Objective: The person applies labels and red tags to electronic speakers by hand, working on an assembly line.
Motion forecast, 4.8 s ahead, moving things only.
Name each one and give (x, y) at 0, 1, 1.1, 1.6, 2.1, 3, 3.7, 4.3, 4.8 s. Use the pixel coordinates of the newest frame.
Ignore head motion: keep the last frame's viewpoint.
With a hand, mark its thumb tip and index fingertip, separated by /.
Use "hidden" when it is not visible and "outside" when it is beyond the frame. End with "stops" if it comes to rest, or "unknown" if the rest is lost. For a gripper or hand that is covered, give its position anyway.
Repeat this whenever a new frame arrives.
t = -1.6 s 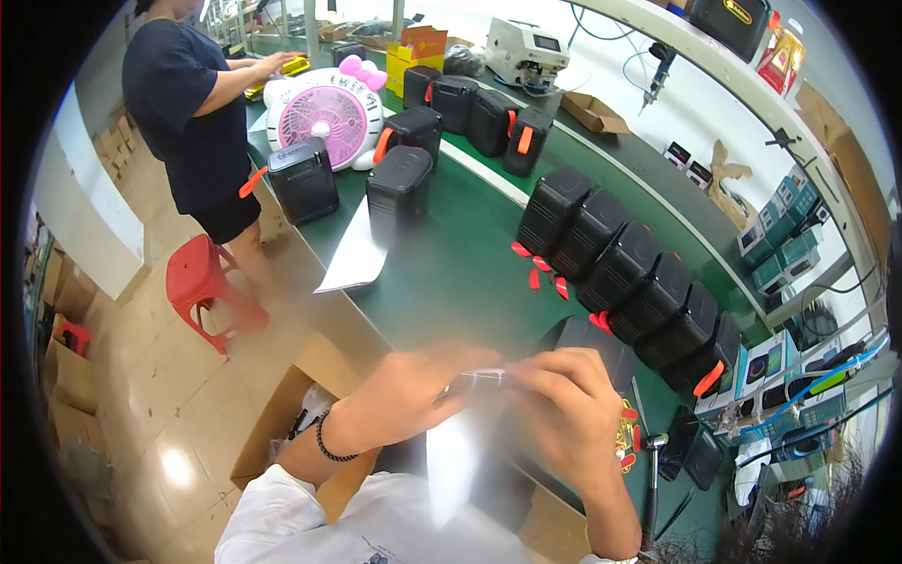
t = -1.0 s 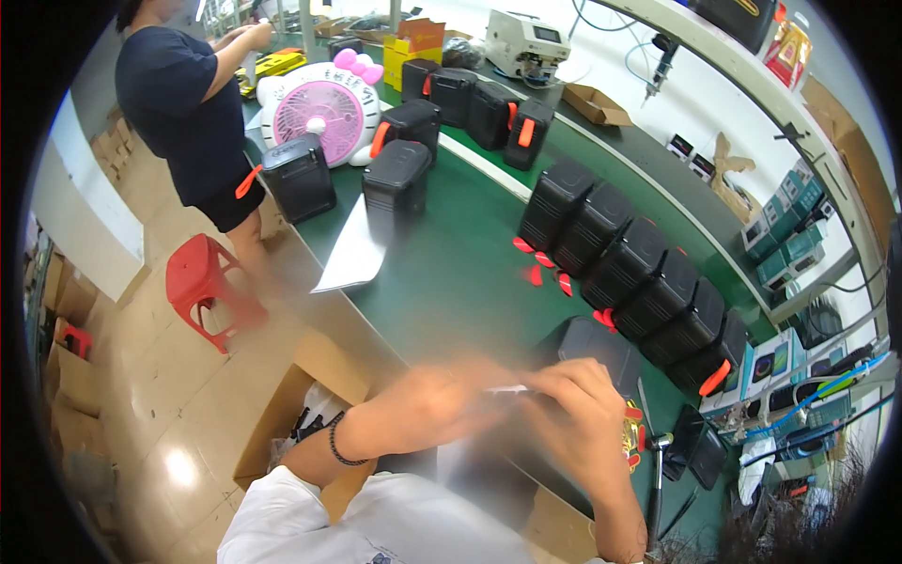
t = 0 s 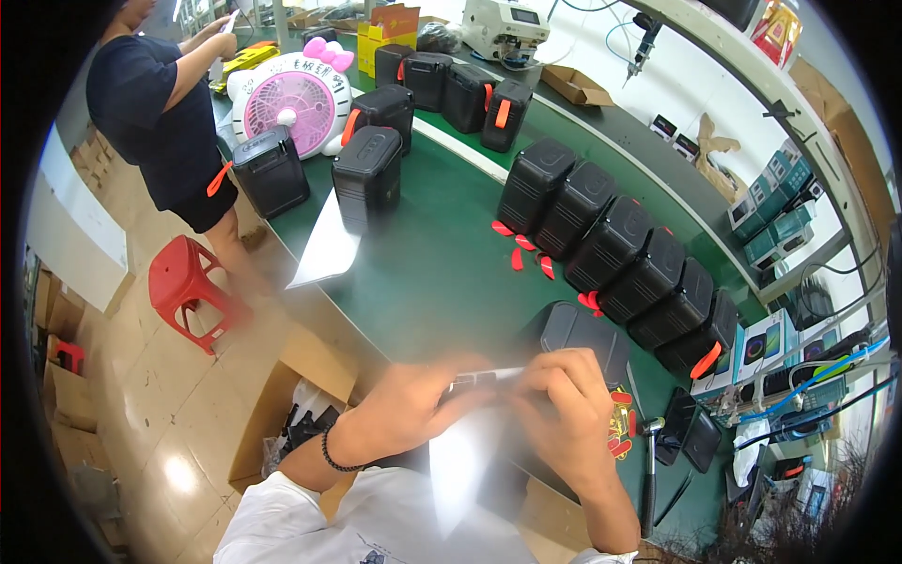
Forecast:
white label backing strip: (462, 448) (466, 376) (466, 376) (469, 380) (465, 373) (474, 304) stops
black speaker with orange strap: (578, 348) (578, 348) (578, 348) (578, 348) (578, 348) (488, 211) (427, 151) (270, 215) (270, 215)
left hand: (484, 398)/(482, 367) (447, 304)/(445, 292) (448, 304)/(445, 290) (448, 306)/(445, 293) (449, 300)/(445, 286) (475, 257)/(443, 136) (437, 178)/(428, 124) (321, 464)/(315, 462) (347, 460)/(334, 468)
right hand: (512, 395)/(524, 384) (599, 337)/(621, 327) (596, 335)/(620, 323) (592, 341)/(616, 324) (609, 345)/(638, 318) (548, 387)/(579, 344) (481, 419)/(511, 372) (542, 426)/(583, 379) (596, 432)/(593, 377)

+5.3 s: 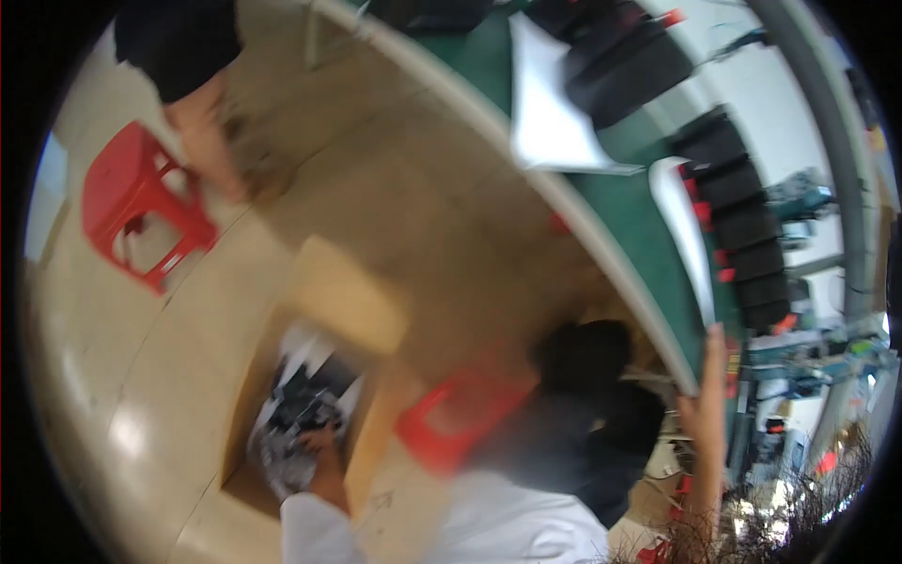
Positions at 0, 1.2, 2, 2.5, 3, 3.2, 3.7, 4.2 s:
black speaker with orange strap: (623, 73) (751, 143) (636, 50) (651, 44) hidden hidden hidden hidden
left hand: (336, 419)/(289, 426) (349, 417)/(326, 412) (346, 420)/(324, 424) (357, 412)/(338, 402) (351, 405)/(322, 435) (344, 398)/(311, 425) (339, 413)/(307, 428) (338, 409)/(313, 414)
right hand: (687, 388)/(715, 329) (681, 182)/(782, 168) (610, 72)/(657, 75) (664, 224)/(694, 175) (631, 250)/(673, 185) (623, 245)/(663, 180) (618, 261)/(666, 203) (599, 249)/(658, 185)

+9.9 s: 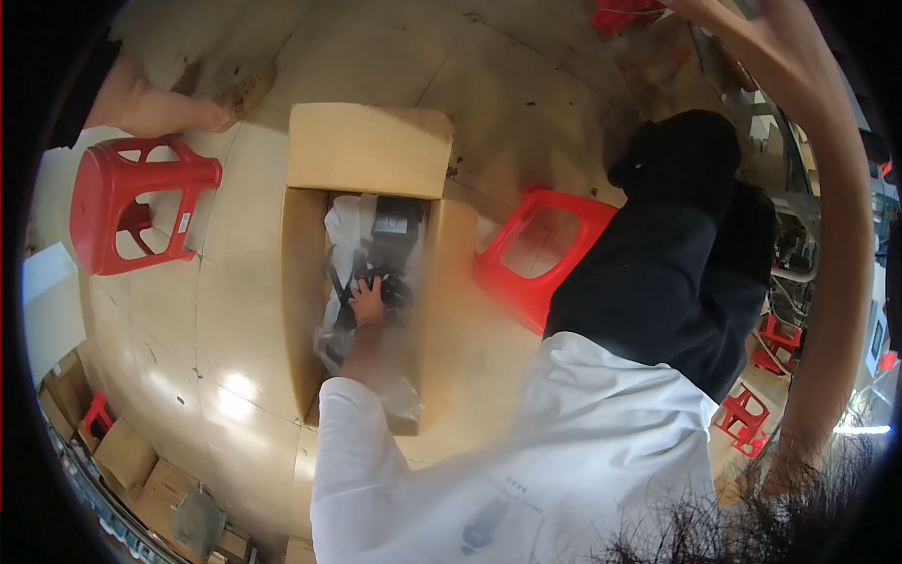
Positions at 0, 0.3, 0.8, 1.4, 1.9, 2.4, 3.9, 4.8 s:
bunch of black rubber strips: (369, 286) (359, 285) (314, 272) (297, 342) (766, 5) outside stops
left hand: (377, 303)/(375, 275) (374, 305)/(369, 283) (358, 304)/(346, 287) (326, 367)/(302, 338) (764, 15)/outside unknown

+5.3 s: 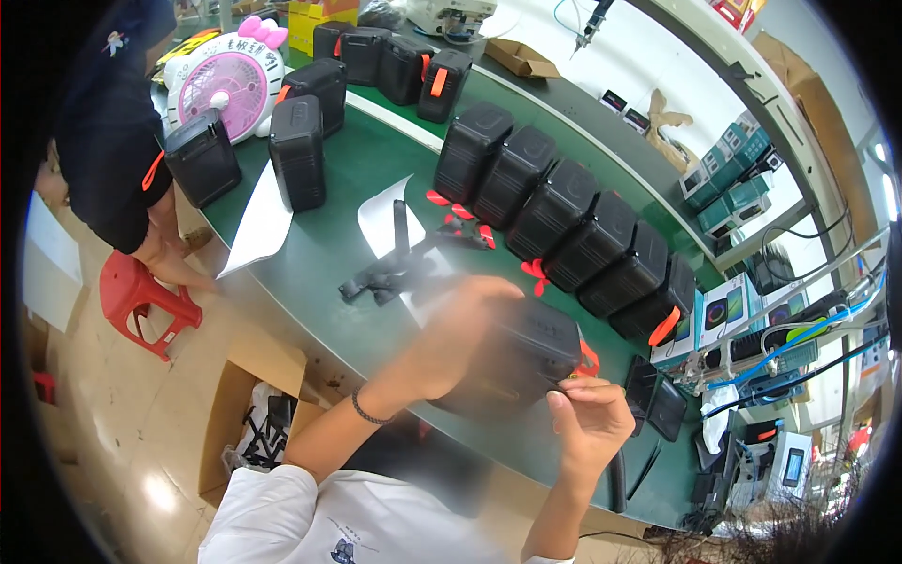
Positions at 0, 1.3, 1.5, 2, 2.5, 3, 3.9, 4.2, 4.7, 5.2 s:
black rubber strip: (550, 386) (548, 398) (560, 403) (537, 390) (534, 391) (529, 386) hidden hidden hidden hidden
left hand: (481, 309)/(512, 297) (473, 360)/(511, 299) (472, 360)/(508, 300) (469, 354)/(511, 309) (481, 357)/(510, 312) (479, 367)/(510, 315) (456, 374)/(480, 320) (446, 379)/(478, 320) (446, 394)/(476, 335) (457, 392)/(474, 330)
right hand: (549, 401)/(572, 394) (505, 418)/(526, 396) (538, 407)/(628, 385) (534, 402)/(567, 396) (540, 406)/(562, 399) (536, 400)/(558, 393) (550, 409)/(571, 336) (543, 412)/(564, 338) (539, 415)/(556, 341) (541, 395)/(561, 338)

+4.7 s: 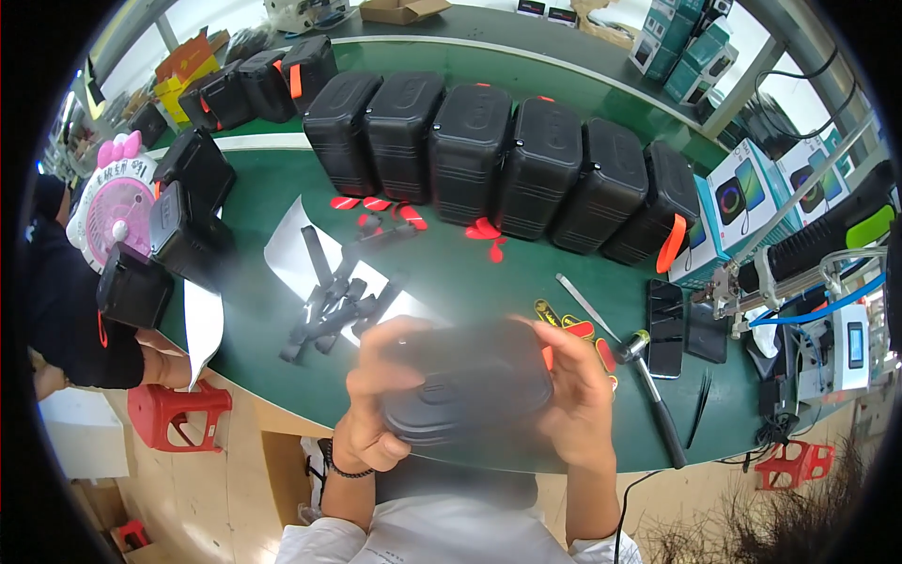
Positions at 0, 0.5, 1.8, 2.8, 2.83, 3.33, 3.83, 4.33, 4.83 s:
black speaker with orange strap: (465, 384) (467, 390) (191, 175) (230, 168) stops
black speaker with orange strap: (342, 134) (342, 134) (342, 134) (331, 136) (323, 130) (301, 283) (503, 406) (489, 411) (481, 427)
left hand: (398, 453)/(413, 368) (406, 451)/(411, 360) (223, 144)/(175, 144) (340, 128)/(316, 80) (330, 126)/(304, 77) (235, 318)/(224, 198) (442, 381)/(436, 329) (328, 316)/(323, 299) (469, 337)/(482, 318)
right hand: (525, 438)/(530, 322) (521, 410)/(536, 316) (525, 406)/(511, 349) (561, 411)/(564, 386) (566, 410)/(570, 386) (602, 383)/(621, 349) (492, 469)/(521, 408) (496, 467)/(528, 404) (527, 375)/(516, 349)

